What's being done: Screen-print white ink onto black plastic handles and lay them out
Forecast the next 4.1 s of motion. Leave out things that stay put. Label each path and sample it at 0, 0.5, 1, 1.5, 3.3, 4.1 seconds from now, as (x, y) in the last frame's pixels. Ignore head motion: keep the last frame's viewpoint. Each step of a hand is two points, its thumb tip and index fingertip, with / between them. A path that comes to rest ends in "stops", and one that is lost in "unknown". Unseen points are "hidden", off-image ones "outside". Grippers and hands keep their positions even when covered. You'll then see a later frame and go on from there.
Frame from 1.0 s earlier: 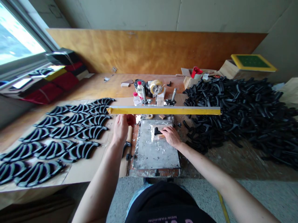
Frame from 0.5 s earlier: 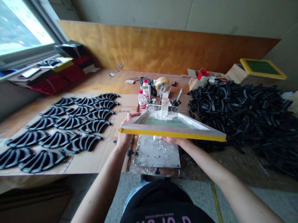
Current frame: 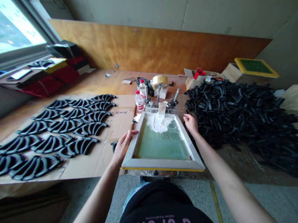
screen printing frame: (161, 140) (159, 142) (159, 142) (165, 119) (161, 138) (160, 143)
small wooden squeegee: (162, 110) (160, 124) (162, 132) (164, 105) (164, 105) (161, 128)
left hand: (132, 132)/(138, 133) (140, 142)/(139, 138) (140, 142)/(138, 138) (128, 112)/(136, 112) (132, 128)/(138, 127) (140, 141)/(138, 137)
right hand: (182, 115)/(182, 111) (161, 126)/(160, 126) (161, 133)/(158, 133) (179, 114)/(179, 111) unknown

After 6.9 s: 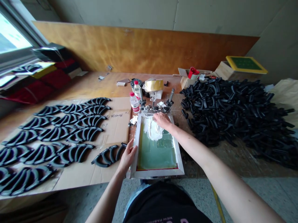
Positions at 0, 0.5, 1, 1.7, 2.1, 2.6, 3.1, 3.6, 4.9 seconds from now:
screen printing frame: (156, 144) (156, 144) (158, 142) (161, 113) (161, 113) (161, 113) (159, 141) (157, 143) (167, 112)
small wooden squeegee: (156, 119) (157, 131) (158, 111) (158, 101) (158, 101) (158, 101) (158, 101) (156, 125) (155, 102)
black plastic handle: hidden hidden hidden (140, 145) (118, 156) (93, 168) stops
left hand: (137, 146)/(134, 140) (136, 146)/(135, 141) (127, 135)/(133, 134) (142, 146)/(147, 149) unknown
right hand: (155, 120)/(154, 118) (159, 133)/(157, 135) (162, 109)/(160, 101) (148, 152)/(147, 149) (188, 143)/(185, 140) (164, 134)/(159, 133) (175, 122)/(172, 121) (158, 128)/(157, 127) (164, 132)/(163, 129)

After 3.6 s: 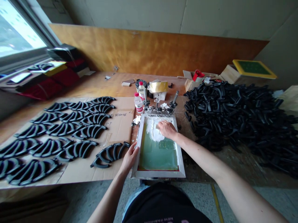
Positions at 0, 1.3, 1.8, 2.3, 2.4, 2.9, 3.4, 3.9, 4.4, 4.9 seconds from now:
screen printing frame: (159, 144) (170, 114) (183, 109) stops
small wooden squeegee: (159, 126) (160, 105) stops
black plastic handle: (109, 154) (109, 154) (109, 154) (109, 154) (109, 154) (109, 154) (104, 153) (104, 148) (112, 118) (120, 100)
black plastic handle: (103, 159) (103, 159) (103, 159) (103, 159) (103, 159) (103, 159) (99, 157) (99, 153) (109, 119) (117, 101)
black plastic handle: (99, 165) (99, 165) (99, 165) (99, 165) (99, 165) (91, 165) (92, 162) (93, 158) (105, 122) (115, 102)
black plastic handle: hidden (160, 133) (118, 162) (91, 173) (88, 172) stops
left hand: (139, 147)/(139, 143) (127, 112)/(134, 114) (106, 163)/(115, 168) (90, 172)/(93, 176) (95, 170)/(98, 169) (98, 165)/(99, 165) (99, 163)/(100, 161) (97, 161)/(99, 160) (108, 140)/(110, 142) (112, 140)/(113, 141)
right hand: (160, 129)/(159, 128) (167, 133)/(165, 131) (120, 161)/(120, 157) (114, 156)/(118, 155) (114, 156)/(118, 155) (113, 156)/(117, 150) (113, 155)/(116, 149) (102, 163)/(104, 155) (110, 126)/(115, 122) (117, 105)/(121, 103)

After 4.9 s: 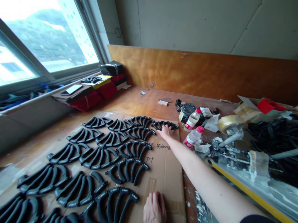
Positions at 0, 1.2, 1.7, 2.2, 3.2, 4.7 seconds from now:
screen printing frame: (254, 189) (254, 189) (254, 189) (254, 189) outside (258, 189)
black plastic handle: outside outside outside (162, 218) hidden hidden
right hand: (159, 131)/(162, 129) outside outside outside unknown

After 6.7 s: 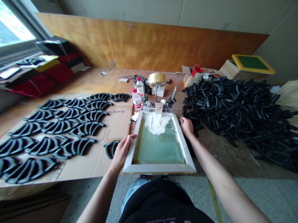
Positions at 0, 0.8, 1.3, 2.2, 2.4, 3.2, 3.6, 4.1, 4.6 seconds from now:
screen printing frame: (159, 141) (157, 142) (159, 141) (151, 112) (151, 112) (159, 137) (157, 142) (158, 141) (159, 135)
small wooden squeegee: (159, 109) (157, 123) (160, 107) (162, 102) (162, 102) (162, 102) (159, 118) (156, 126) (161, 101)
left hand: (131, 136)/(135, 135) (138, 142)/(137, 139) (132, 133)/(134, 131) unknown

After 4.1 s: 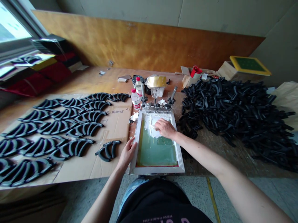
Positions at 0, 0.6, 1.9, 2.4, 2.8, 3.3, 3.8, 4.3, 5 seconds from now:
screen printing frame: (157, 141) (158, 136) (156, 112) (159, 111) (159, 132) (157, 141) (157, 141) (157, 142) (159, 113)
small wooden squeegee: (156, 126) (162, 102) (162, 102) (162, 102) (162, 102) (159, 117) (159, 130) (158, 119) (160, 101)
black plastic handle: hidden hidden (187, 129) (156, 131) hidden hidden hidden hidden (157, 128)
left hand: (137, 142)/(136, 139) (128, 127)/(134, 126) (105, 152)/(103, 157) (124, 108)/(128, 108) (124, 120)/(132, 121) (138, 141)/(136, 136) (138, 141)/(137, 139) (137, 140)/(136, 137) (147, 128)/(150, 130)
right hand: (159, 130)/(157, 131) (169, 104)/(169, 97) (186, 132)/(186, 130) (157, 134)/(154, 129) (172, 124)/(173, 126) (156, 119)/(156, 117) (160, 133)/(159, 135) (156, 123)/(153, 117) (160, 134)/(159, 132)

